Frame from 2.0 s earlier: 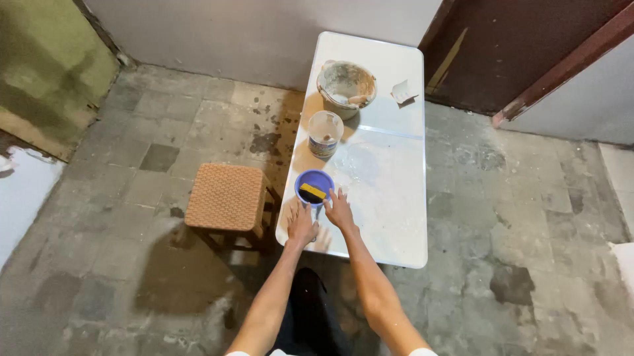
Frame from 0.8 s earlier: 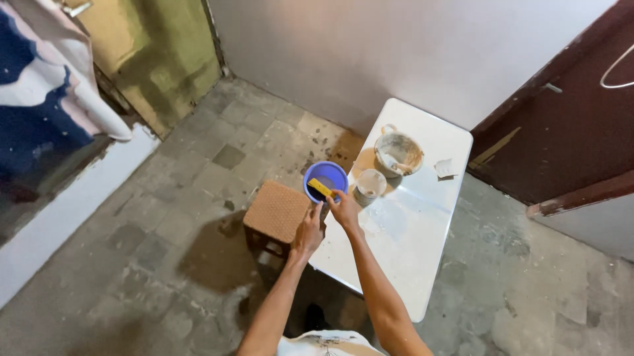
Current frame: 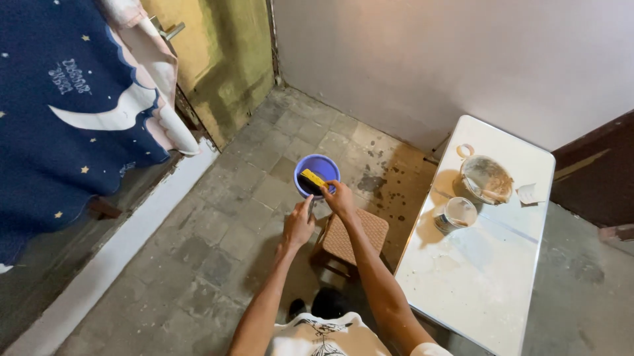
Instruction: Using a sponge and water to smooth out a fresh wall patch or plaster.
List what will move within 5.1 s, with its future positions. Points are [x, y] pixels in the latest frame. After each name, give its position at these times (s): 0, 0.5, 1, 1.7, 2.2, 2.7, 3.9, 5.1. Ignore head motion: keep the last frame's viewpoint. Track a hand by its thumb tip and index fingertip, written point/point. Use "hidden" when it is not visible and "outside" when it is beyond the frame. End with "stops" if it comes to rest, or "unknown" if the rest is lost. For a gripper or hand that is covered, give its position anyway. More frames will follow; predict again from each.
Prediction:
blue plastic water dipper: [317, 176] [296, 136] [307, 80] [369, 55] [415, 58] [438, 55] [448, 55] [451, 60]
yellow sponge: [312, 180] [289, 142] [300, 84] [363, 51] [408, 59] [425, 65] [434, 76] [433, 80]
left hand: [313, 214]/[310, 194] [287, 170]/[286, 150] [290, 102]/[294, 85] [344, 70]/[353, 56] [390, 71]/[399, 57] [416, 70]/[424, 52] [424, 67]/[430, 56] [426, 71]/[433, 61]
right hand: [321, 187]/[327, 183] [297, 148]/[304, 143] [307, 88]/[311, 90] [372, 58]/[378, 54] [412, 56]/[423, 50] [421, 60]/[425, 71] [433, 79]/[438, 79] [435, 85]/[441, 79]

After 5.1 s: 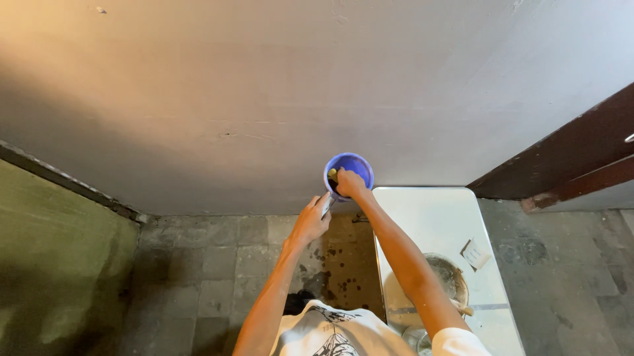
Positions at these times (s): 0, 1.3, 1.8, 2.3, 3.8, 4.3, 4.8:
blue plastic water dipper: [349, 176] [369, 171] [388, 164] [400, 157] [399, 151] [397, 154] [435, 119]
yellow sponge: [334, 177] [356, 169] [420, 155] [606, 6] outside [550, 49] [505, 56]
left hand: [328, 211]/[329, 191] [347, 204]/[345, 185] [372, 196]/[368, 178] [382, 193]/[378, 173] [378, 186]/[375, 167] [379, 187]/[373, 170] [415, 156]/[408, 137]
right hand: [340, 183]/[342, 169] [357, 174]/[363, 162] [431, 147]/[423, 142] [588, 8]/outside outside [524, 57]/[541, 36] [473, 71]/[506, 47]

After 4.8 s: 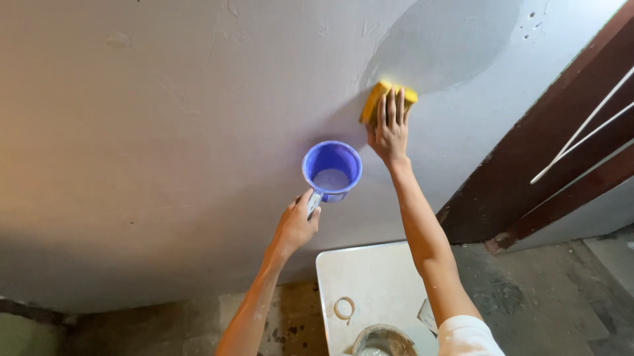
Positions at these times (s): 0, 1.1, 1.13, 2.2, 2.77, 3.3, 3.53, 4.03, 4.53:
blue plastic water dipper: [332, 169] [313, 173] [314, 175] [311, 181] [311, 185] [311, 187] [313, 186] [316, 189] [316, 194]
yellow sponge: [387, 102] [454, 62] [459, 58] [361, 100] [365, 41] [467, 24] [387, 51] [462, 95] hidden
left hand: [318, 208]/[311, 189] [302, 212]/[293, 193] [302, 213]/[294, 194] [299, 221]/[292, 203] [299, 225]/[292, 207] [299, 228]/[292, 209] [300, 226]/[294, 207] [300, 225]/[295, 207] [299, 231]/[295, 211]
right hand: [365, 118]/[384, 94] [434, 57]/[473, 48] [433, 52]/[473, 44] [343, 118]/[342, 98] [343, 63]/[356, 35] [449, 17]/outside [369, 64]/[384, 40] [451, 86]/[482, 80] unknown

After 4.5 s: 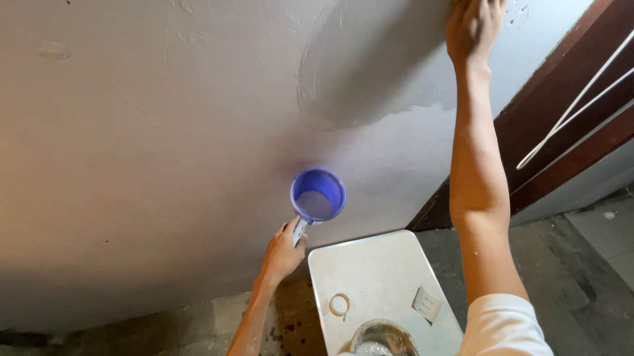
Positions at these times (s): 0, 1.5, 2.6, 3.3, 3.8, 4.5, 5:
blue plastic water dipper: [318, 195] [278, 181] [267, 182] [266, 188] [264, 188] [274, 186] [273, 186]
yellow sponge: hidden [366, 61] [296, 94] [366, 104] [480, 82] [483, 38] outside
left hand: [305, 235]/[298, 214] [277, 226]/[262, 208] [269, 227]/[254, 208] [267, 232]/[253, 215] [266, 233]/[252, 216] [272, 229]/[259, 212] [270, 232]/[258, 212]

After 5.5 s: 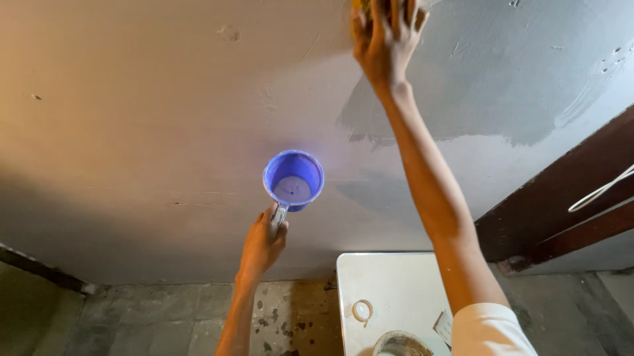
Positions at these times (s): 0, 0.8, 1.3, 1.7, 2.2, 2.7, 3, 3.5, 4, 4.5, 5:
blue plastic water dipper: [293, 179] [281, 178] [294, 171] [294, 174] [298, 178] [286, 182] [283, 179] [274, 179] [265, 183] [244, 179] [248, 191]
yellow sponge: hidden hidden [433, 16] [351, 91] [432, 22] [409, 128] [473, 40] [334, 24] [401, 75] [315, 108] [345, 83]
left hand: [285, 223]/[276, 202] [272, 221]/[264, 200] [281, 217]/[276, 195] [284, 218]/[276, 196] [288, 223]/[280, 202] [279, 225]/[270, 205] [276, 224]/[267, 204] [267, 224]/[258, 204] [256, 227]/[248, 206] [238, 223]/[229, 204] [241, 231]/[234, 212]

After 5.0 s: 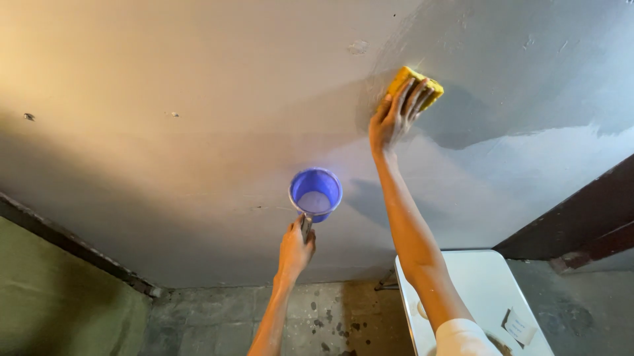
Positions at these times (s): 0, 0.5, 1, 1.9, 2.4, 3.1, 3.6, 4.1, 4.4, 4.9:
blue plastic water dipper: [315, 193] [309, 186] [305, 189] [309, 191] [318, 195] [324, 196] [340, 197] [340, 201] stops
yellow sponge: [413, 91] [408, 136] [374, 127] [359, 55] [419, 28] [378, 126] [325, 201] [330, 205] [342, 213] [346, 203]
left hand: [311, 230]/[302, 213] [306, 226]/[296, 209] [304, 228]/[294, 211] [307, 232]/[297, 214] [315, 235]/[305, 217] [318, 238]/[309, 219] [330, 247]/[322, 221] [330, 255]/[325, 226] stops
right hand: [380, 104]/[397, 87] [393, 139]/[409, 126] [358, 132]/[366, 117] [348, 67]/[349, 47] [397, 45]/[400, 21] [378, 132]/[380, 119] [335, 196]/[329, 190] [332, 210]/[340, 209] [339, 213]/[341, 209] [334, 204]/[341, 197]

